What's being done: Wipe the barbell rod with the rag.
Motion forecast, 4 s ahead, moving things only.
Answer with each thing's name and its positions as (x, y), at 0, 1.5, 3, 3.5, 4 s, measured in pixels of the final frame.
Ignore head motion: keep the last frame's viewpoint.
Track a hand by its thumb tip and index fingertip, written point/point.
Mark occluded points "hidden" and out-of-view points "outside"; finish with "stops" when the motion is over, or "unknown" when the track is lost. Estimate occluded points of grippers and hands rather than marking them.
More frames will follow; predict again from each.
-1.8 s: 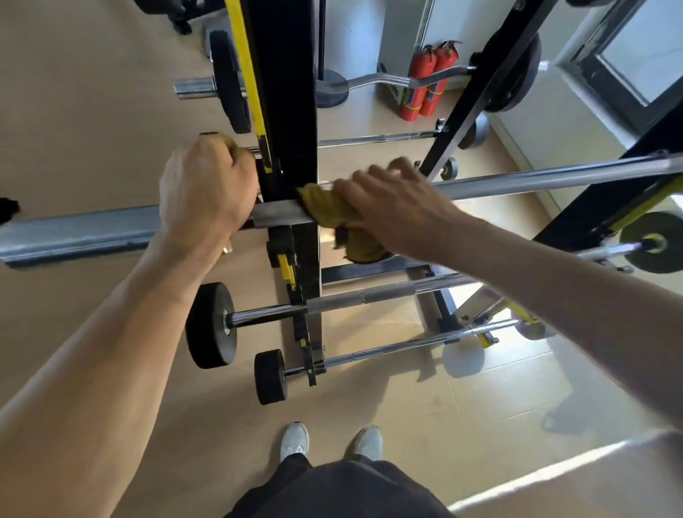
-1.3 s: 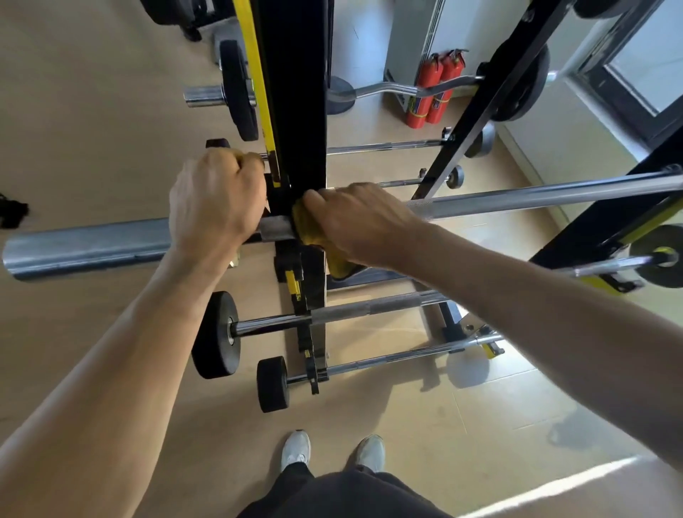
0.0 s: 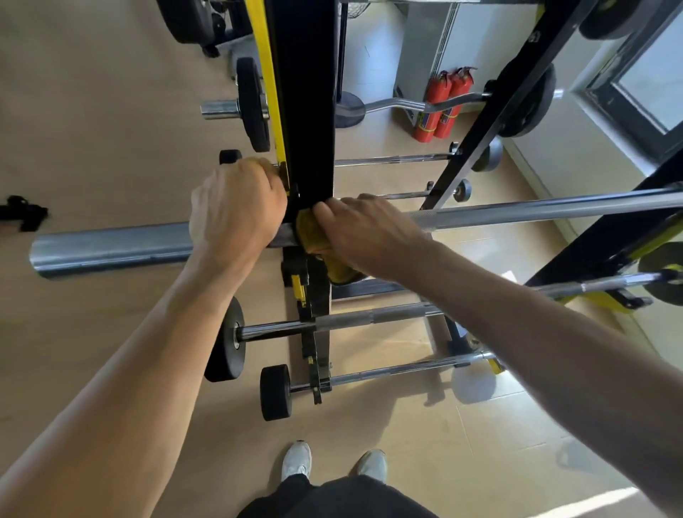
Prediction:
yellow-green rag: (321, 241) (547, 232) outside outside outside
left hand: (264, 164)/(267, 196) (573, 166)/(553, 165) (613, 169)/(585, 190) (628, 168)/(588, 189) (624, 172)/(575, 188)
right hand: (321, 250)/(318, 216) (552, 221)/(543, 194) (633, 206)/(650, 197) (674, 197)/(680, 196) outside

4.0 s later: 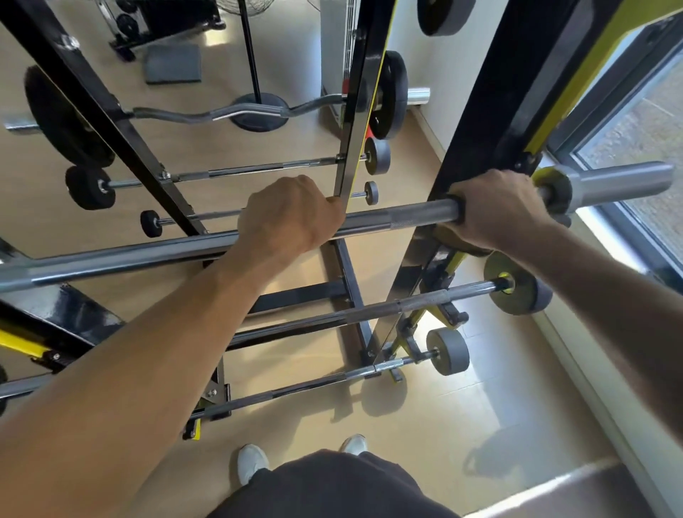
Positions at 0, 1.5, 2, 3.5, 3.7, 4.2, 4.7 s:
yellow-green rag: (480, 221) (424, 214) (485, 206) (389, 313) (400, 308) (407, 307) (393, 310)
left hand: (338, 190)/(304, 209) (336, 194)/(307, 211) (333, 189)/(303, 208) (303, 305)/(298, 322) stops
right hand: (441, 211)/(457, 215) (370, 218)/(380, 218) (432, 205)/(439, 204) (403, 333)/(395, 299) (375, 315)/(374, 305) (391, 312)/(387, 305) (360, 315)/(361, 309)

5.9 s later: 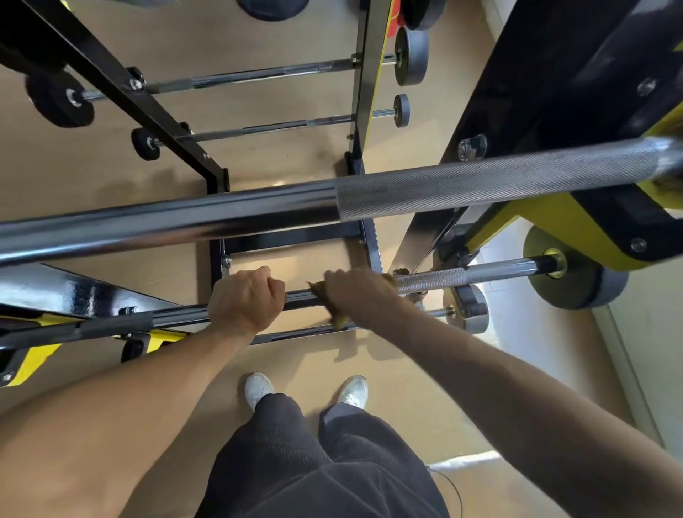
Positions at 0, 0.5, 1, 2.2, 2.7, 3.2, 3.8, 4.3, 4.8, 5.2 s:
yellow-green rag: (341, 296) (390, 289) (408, 284) (395, 286) (370, 290) (212, 324) (43, 344) (81, 330) (136, 322) (38, 334)
left hand: (271, 276)/(262, 298) (271, 276)/(263, 298) (269, 278)/(261, 298) (270, 276)/(261, 295) (272, 277)/(265, 296) (120, 310)/(124, 316) outside outside outside outside/(1, 341)
right hand: (335, 296)/(335, 283) (379, 292)/(385, 285) (408, 288)/(409, 279) (394, 295)/(393, 285) (358, 295)/(357, 287) (209, 334)/(209, 306) (49, 347)/(46, 326) (77, 338)/(78, 331) (135, 326)/(138, 316) (34, 343)/(37, 329)

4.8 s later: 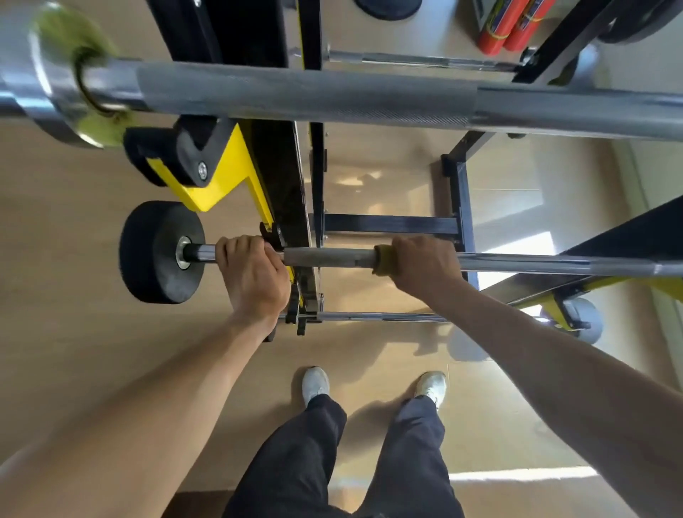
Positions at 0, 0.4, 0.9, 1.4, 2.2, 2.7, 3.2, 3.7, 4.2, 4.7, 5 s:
yellow-green rag: (395, 260) (303, 255) (326, 257) (401, 259) (412, 260) (320, 258) (365, 358) (372, 355) (357, 323) (363, 320) (356, 325)
left hand: (258, 243)/(264, 257) (259, 246)/(263, 256) (259, 246)/(264, 258) (260, 243)/(266, 258) (261, 243)/(265, 257) (263, 244)/(264, 254) (355, 370)/(357, 338) (371, 358)/(366, 343) (362, 318)/(358, 319) (363, 332)/(358, 321) (356, 331)/(350, 325)
right hand: (394, 264)/(398, 254) (299, 262)/(302, 250) (308, 261)/(314, 263) (402, 263)/(404, 253) (407, 268)/(406, 253) (304, 275)/(297, 242) (356, 359)/(362, 356) (366, 347)/(369, 348) (360, 328)/(359, 311) (374, 292)/(374, 291) (358, 313)/(358, 300)

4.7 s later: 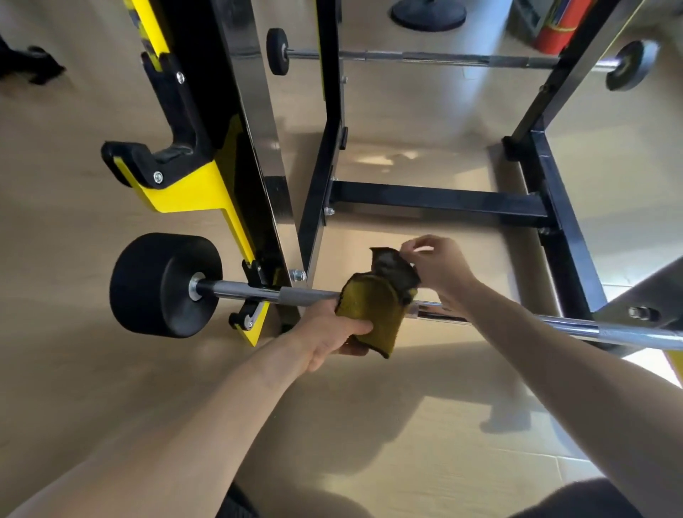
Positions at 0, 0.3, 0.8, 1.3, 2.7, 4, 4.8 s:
yellow-green rag: (377, 305) (362, 318) (327, 306) (348, 310) (301, 302) (351, 313) (297, 302)
left hand: (375, 328)/(366, 310) (361, 331)/(349, 324) (326, 356)/(313, 363) (272, 275)/(257, 270) (268, 283)/(248, 269) (263, 272)/(252, 269) (266, 274)/(250, 267)
right hand: (402, 245)/(403, 247) (365, 285)/(369, 263) (323, 313)/(335, 298) (349, 315)/(355, 296) (296, 308)/(295, 290) (320, 301)/(346, 311) (305, 303)/(310, 297)

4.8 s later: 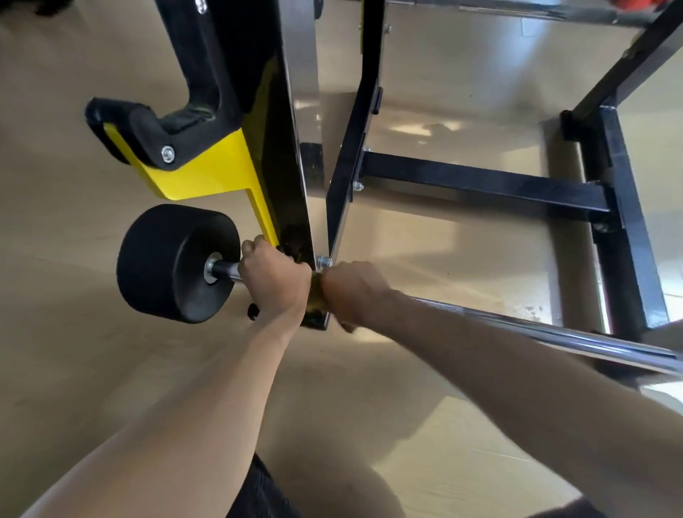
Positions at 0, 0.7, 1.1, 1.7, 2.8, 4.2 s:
yellow-green rag: (322, 294) (324, 295) (357, 302) outside outside outside
left hand: (291, 260)/(273, 251) (292, 257)/(271, 251) (330, 272)/(280, 230) (649, 305)/(618, 311) (635, 316)/(617, 330) (629, 332)/(612, 340)
right hand: (332, 296)/(337, 289) (345, 297)/(345, 295) (367, 303)/(362, 284) outside outside outside

